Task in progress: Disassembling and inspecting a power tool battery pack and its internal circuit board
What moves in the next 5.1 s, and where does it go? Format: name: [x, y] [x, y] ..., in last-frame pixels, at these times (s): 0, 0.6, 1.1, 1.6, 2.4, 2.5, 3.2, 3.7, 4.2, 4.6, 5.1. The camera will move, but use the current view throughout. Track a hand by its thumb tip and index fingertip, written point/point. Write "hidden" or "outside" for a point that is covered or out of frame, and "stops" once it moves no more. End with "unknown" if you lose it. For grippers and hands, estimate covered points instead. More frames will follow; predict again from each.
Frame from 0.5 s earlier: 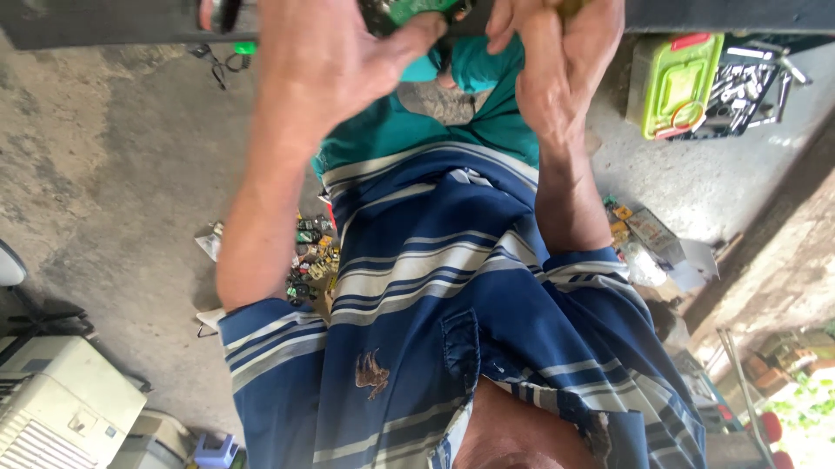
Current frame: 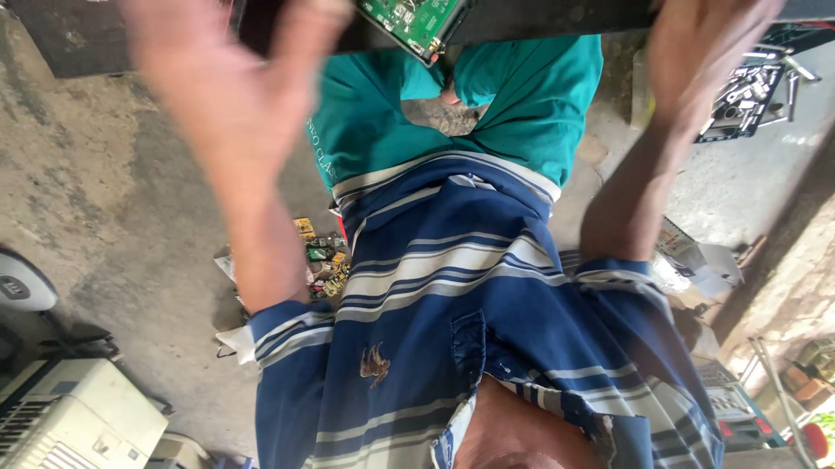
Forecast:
battery pack base with green circuit board: [415, 18] [415, 18] [415, 18] [443, 14] [501, 98] [502, 101] [517, 105] [588, 94] [660, 24] [629, 11] [629, 11]
black battery top cover with red trim: [232, 38] [225, 21] [219, 16] outside [386, 53] [413, 60] [383, 52] [367, 7] [359, 2] [359, 2] [332, 17]
red battery latch button: hidden hidden hidden hidden [254, 2] [254, 2] [254, 2] [254, 2] [228, 8] [256, 67] [283, 70]

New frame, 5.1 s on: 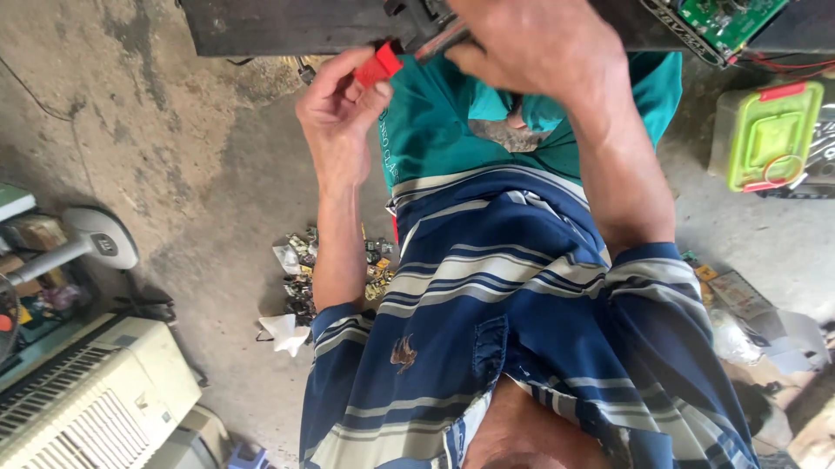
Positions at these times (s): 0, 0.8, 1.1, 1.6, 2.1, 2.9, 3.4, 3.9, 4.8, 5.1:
battery pack base with green circuit board: [720, 21] [720, 21] [720, 21] [720, 21] [720, 21] hidden hidden hidden [551, 156] [531, 139]
black battery top cover with red trim: [428, 23] [439, 93] [433, 95] [449, 94] [473, 116] [524, 176] [478, 118] [489, 102] [505, 146] [492, 130]
red battery latch button: [377, 66] [405, 111] [404, 115] [410, 109] [425, 103] [499, 195] [463, 154] [473, 141] [486, 180] [472, 167]
left hand: [390, 91]/[367, 56] [409, 114]/[374, 61] [405, 118]/[376, 61] [421, 146]/[387, 88] [423, 134]/[429, 94] [496, 152]/[548, 171] [435, 108]/[519, 97] [446, 96]/[524, 90] [509, 148]/[521, 111] [493, 133]/[505, 98]
right hand: [456, 44]/[461, 6] [440, 120]/[432, 65] [439, 125]/[437, 70] [434, 113]/[451, 75] [472, 154]/[466, 80] [537, 140]/[547, 146] unknown

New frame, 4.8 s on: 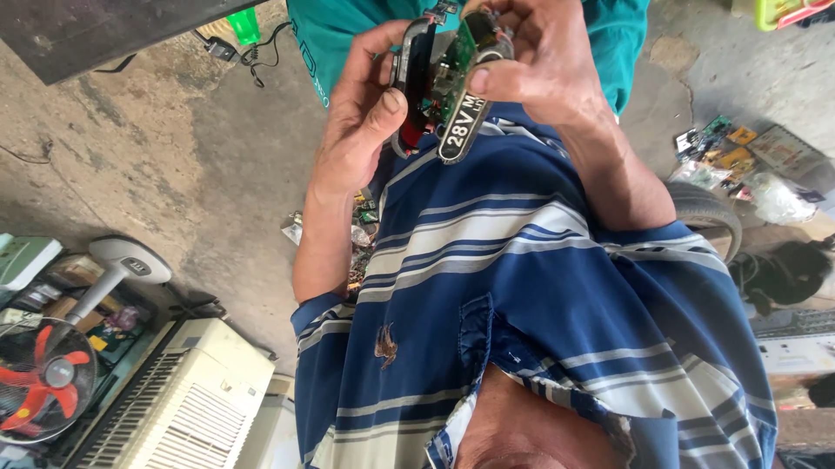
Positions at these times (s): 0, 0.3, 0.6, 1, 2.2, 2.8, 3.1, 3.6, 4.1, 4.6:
battery pack base with green circuit board: [466, 89] [430, 75] [380, 43] outside outside outside outside outside outside outside
black battery top cover with red trim: [412, 85] [389, 68] [316, 18] outside outside outside outside outside outside outside
red battery latch button: [410, 133] [387, 121] [315, 93] outside hidden hidden hidden hidden outside outside
left hand: [403, 100]/[413, 32] [376, 85]/[385, 19] [278, 37]/outside outside unknown
right hand: [473, 84]/[469, 18] [436, 70]/[433, 5] [397, 20]/outside unknown

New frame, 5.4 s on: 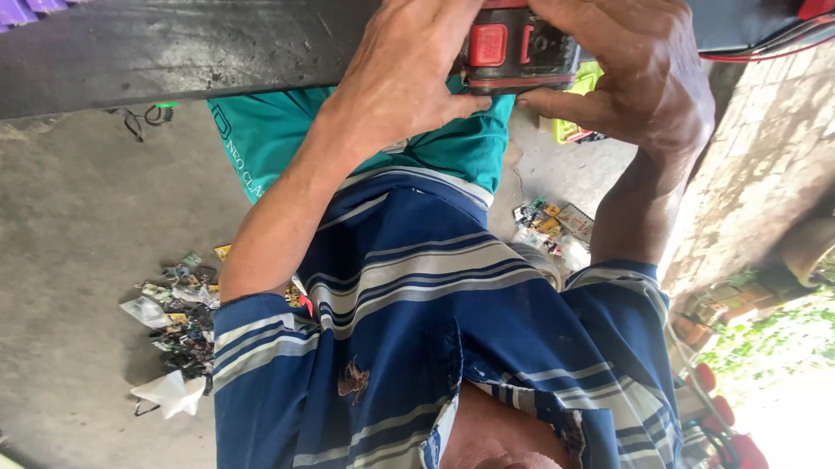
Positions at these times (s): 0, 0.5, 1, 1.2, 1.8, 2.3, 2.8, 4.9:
battery pack base with green circuit board: [515, 83] [518, 78] [522, 77] [521, 74] [531, 22] [519, 22] [518, 22] [565, 24]
black battery top cover with red trim: [519, 46] [526, 39] [533, 36] [536, 36] [572, 18] [561, 18] [562, 20] outside
red battery latch button: [488, 44] [497, 39] [505, 34] [510, 34] [567, 18] [555, 18] [557, 16] hidden
left hand: [479, 100]/outside [475, 99]/[485, 7] [480, 82]/[492, 7] [478, 81]/outside [545, 101]/outside [541, 102]/outside [545, 106]/outside [551, 30]/outside
right hand: [514, 107]/[533, 4] [501, 98]/[541, 6] [515, 87]/outside [518, 86]/outside [557, 94]/outside [541, 102]/outside [547, 106]/outside [594, 17]/outside

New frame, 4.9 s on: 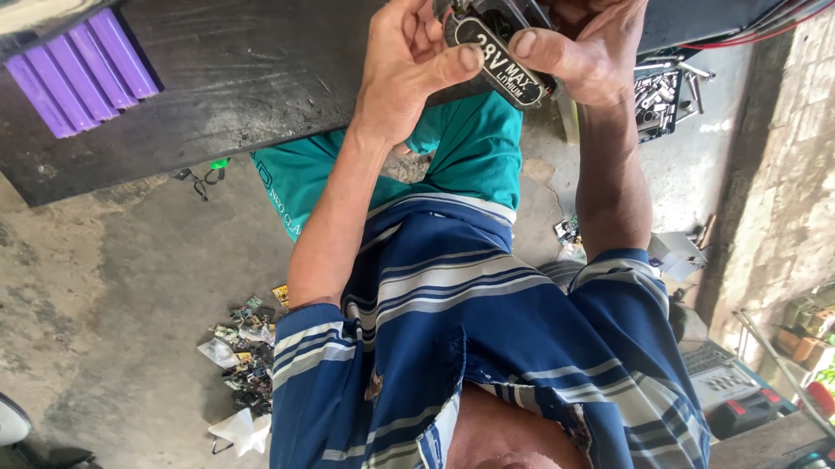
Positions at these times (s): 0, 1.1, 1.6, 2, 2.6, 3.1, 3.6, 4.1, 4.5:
battery pack base with green circuit board: [496, 59] [496, 55] [501, 41] [501, 38] [505, 40] [511, 42] [513, 44] [503, 77] [485, 93]
black battery top cover with red trim: [524, 23] [543, 31] [559, 22] [561, 18] [562, 14] [550, 21] [541, 16] [523, 37] [513, 84]
red battery latch button: hidden hidden outside outside outside outside outside [508, 9] [508, 77]
left hand: [477, 67]/[466, 2] [482, 48]/outside [482, 31]/outside [484, 28]/outside [490, 32]/outside [494, 34]/outside [494, 39]/outside [508, 100]/outside [514, 151]/[511, 20]
right hand: [524, 47]/outside [553, 14]/outside outside outside outside [552, 6]/outside [540, 19]/outside [521, 103]/[547, 23] [512, 146]/[537, 61]

